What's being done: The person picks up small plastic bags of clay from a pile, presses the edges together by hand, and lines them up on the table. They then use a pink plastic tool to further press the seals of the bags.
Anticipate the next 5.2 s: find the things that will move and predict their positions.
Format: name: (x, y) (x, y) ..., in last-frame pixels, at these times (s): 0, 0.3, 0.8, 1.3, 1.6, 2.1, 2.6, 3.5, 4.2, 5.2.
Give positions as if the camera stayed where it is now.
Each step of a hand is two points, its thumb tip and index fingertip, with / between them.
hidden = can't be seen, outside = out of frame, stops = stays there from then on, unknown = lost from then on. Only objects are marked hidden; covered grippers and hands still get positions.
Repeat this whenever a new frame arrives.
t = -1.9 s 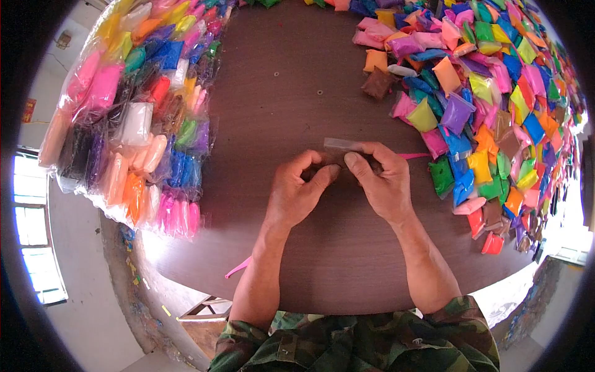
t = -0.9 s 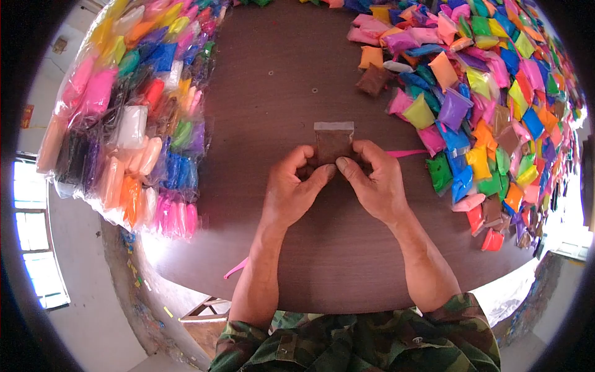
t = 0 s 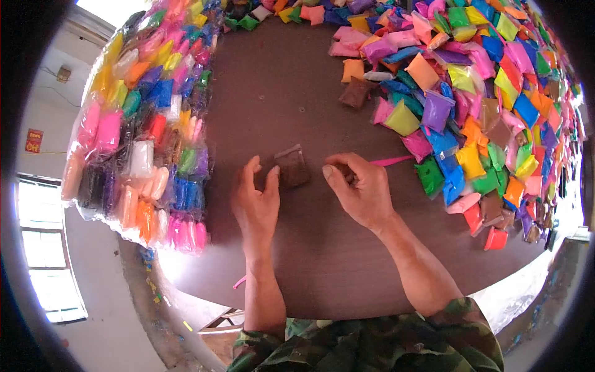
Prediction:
dark brown clay bag: (292, 167) (291, 162) (285, 164) (285, 164) (285, 164) (285, 164) (306, 236) (304, 265) stops
reddish brown clay bag: (356, 93) (356, 93) (357, 94) (313, 165) (314, 175) (314, 188) (407, 261) (446, 272) (478, 257) hidden
reddish brown clay bag: (491, 206) (491, 206) (491, 206) (491, 206) (491, 206) (491, 206) (491, 206) (491, 206) (491, 206) (478, 234)
left hand: (273, 168)/(259, 161) (297, 174)/(289, 163) (362, 103)/(344, 86) (302, 179)/(323, 167) (297, 188)/(320, 180) (315, 214)/(307, 206) (321, 279)/(313, 260) (315, 309)/(307, 299) (313, 309)/(307, 297) (317, 311)/(309, 302)
right hand: (328, 169)/(329, 164) (336, 160)/(334, 159) (366, 143)/(352, 155) (342, 160)/(330, 155) (330, 176)/(321, 172) (323, 191)/(322, 186) (412, 268)/(414, 260) (469, 278)/(483, 264) (472, 281)/(479, 271) (491, 259)/(493, 253)

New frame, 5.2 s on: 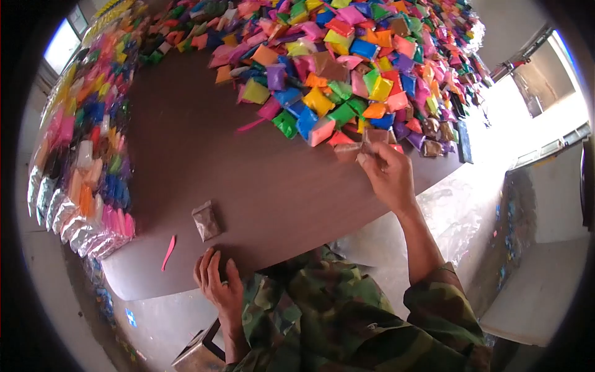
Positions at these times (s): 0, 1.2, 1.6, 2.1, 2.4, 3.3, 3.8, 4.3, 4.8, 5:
reddish brown clay bag: (349, 152) (268, 236) (265, 237) (250, 244) (256, 242) (262, 233) (256, 236) (253, 239) stops
left hand: (228, 263)/(217, 253) (258, 252)/(255, 246) (255, 254)/(254, 249) (246, 249)/(247, 254) (256, 252)/(255, 250) (260, 252)/(259, 251) (253, 249)/(254, 248) (251, 250)/(251, 253) stops
right hand: (362, 158)/(362, 153) (263, 247)/(261, 241) (264, 245)/(260, 238) (260, 249)/(262, 243) (264, 244)/(262, 240) (267, 237)/(265, 233) (265, 242)/(265, 237) (261, 245)/(261, 240) stops

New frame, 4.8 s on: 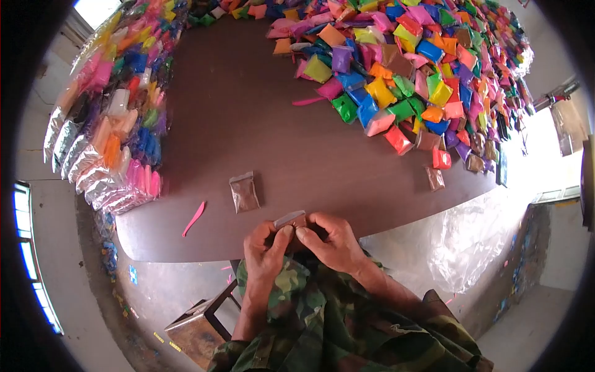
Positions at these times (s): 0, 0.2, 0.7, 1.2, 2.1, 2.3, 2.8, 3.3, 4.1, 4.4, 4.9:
reddish brown clay bag: (292, 223) (290, 222) (293, 222) (298, 222) (286, 221) (286, 220) (283, 224) (288, 237) (284, 225) (284, 222) (290, 217)
left hand: (286, 229)/(285, 235) (288, 230)/(287, 232) (295, 233)/(293, 232) (296, 235)/(295, 238) (285, 229)/(284, 234) (285, 229)/(285, 232) (282, 231)/(284, 231) (289, 229)/(290, 230) (286, 228)/(287, 229) (288, 230)/(286, 225) (298, 228)/(296, 216)
right hand: (301, 230)/(303, 225) (301, 229)/(302, 226) (303, 226)/(302, 222) (305, 224)/(304, 220) (299, 229)/(300, 224) (299, 230)/(299, 225) (294, 235)/(297, 229) (297, 242)/(299, 236) (296, 239)/(299, 228) (299, 237)/(299, 227) (308, 229)/(305, 224)

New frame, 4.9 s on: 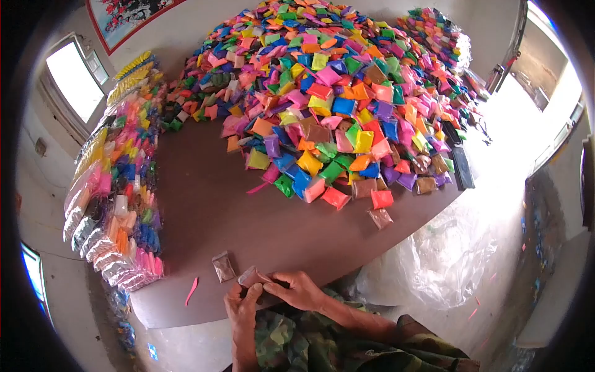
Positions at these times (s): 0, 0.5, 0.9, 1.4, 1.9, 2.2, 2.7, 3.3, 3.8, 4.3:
reddish brown clay bag: (252, 278) (258, 271) (261, 269) (262, 269) (260, 269) (259, 272) (258, 276) (260, 276) (260, 273) (261, 269)
left hand: (258, 285)/(256, 277) (263, 281)/(262, 278) (261, 284)/(260, 284) (263, 284)/(264, 287) (255, 279)/(261, 282) (256, 282)/(261, 285) (253, 279)/(256, 284) (249, 278)/(254, 279) (258, 282)/(260, 281) (260, 281)/(264, 287)
right hand: (267, 285)/(267, 282) (272, 275)/(265, 272) (268, 275)/(266, 273) (262, 274)/(261, 274) (261, 273)/(262, 273) (260, 276)/(262, 277) (260, 280)/(261, 278) (261, 280)/(260, 279) (260, 275)/(258, 276) (263, 271)/(262, 273)

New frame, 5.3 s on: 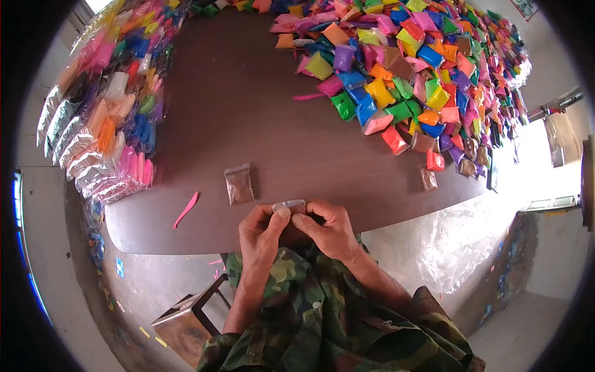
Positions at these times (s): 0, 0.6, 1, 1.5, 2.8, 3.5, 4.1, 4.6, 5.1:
reddish brown clay bag: (291, 209) (294, 214) (306, 213) (303, 200) (293, 194) (301, 189) (315, 192) stops
pink plastic sculpting tool: (187, 209) (187, 209) (187, 209) (187, 209) (192, 207) (190, 207) (306, 188) (300, 177) (299, 190)
left hand: (283, 206)/(285, 216) (283, 214)/(283, 217) (284, 210)/(279, 206) (200, 219)/(193, 210) (191, 215)/(188, 212) (189, 216)/(189, 207) (300, 189)/(300, 184) (294, 181)/(294, 175) (292, 196)/(294, 190)
right hand: (295, 216)/(296, 217) (295, 219)/(296, 216) (305, 213)/(310, 198) (314, 217)/(317, 189) (302, 235)/(302, 201) (301, 228)/(300, 202) (306, 222)/(304, 203) (309, 223)/(308, 202) (316, 216)/(314, 201)

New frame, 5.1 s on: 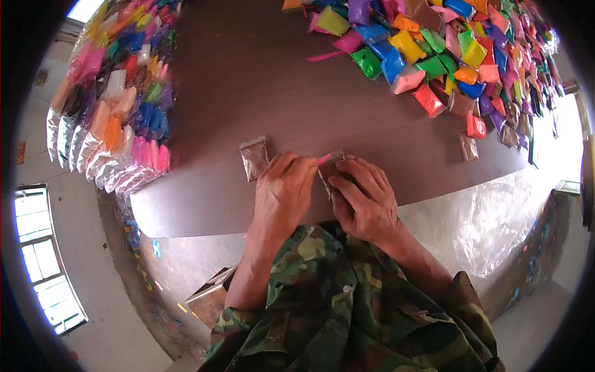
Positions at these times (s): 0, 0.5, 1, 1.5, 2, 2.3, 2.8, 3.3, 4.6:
reddish brown clay bag: (331, 172) (331, 172) (331, 172) (329, 179) (328, 179) (326, 178) (290, 146) (298, 136) (298, 136)
pink plastic sculpting tool: (321, 161) (337, 164) (324, 173) (320, 182) (325, 203) (304, 214) (223, 191) (239, 163) (268, 141)
left hand: (312, 169)/(314, 162) (323, 170)/(327, 162) (311, 183)/(315, 176) (301, 200)/(309, 188) (305, 221)/(316, 206) (292, 229)/(298, 215) (223, 199)/(221, 196) (233, 170)/(233, 165) (259, 141)/(260, 140)
right hand: (340, 191)/(336, 175) (338, 190)/(337, 179) (340, 190)/(338, 178) (344, 190)/(339, 180) (346, 188)/(337, 181) (338, 184)/(331, 175) (284, 162)/(280, 147) (266, 183)/(253, 169) (263, 182)/(255, 169)

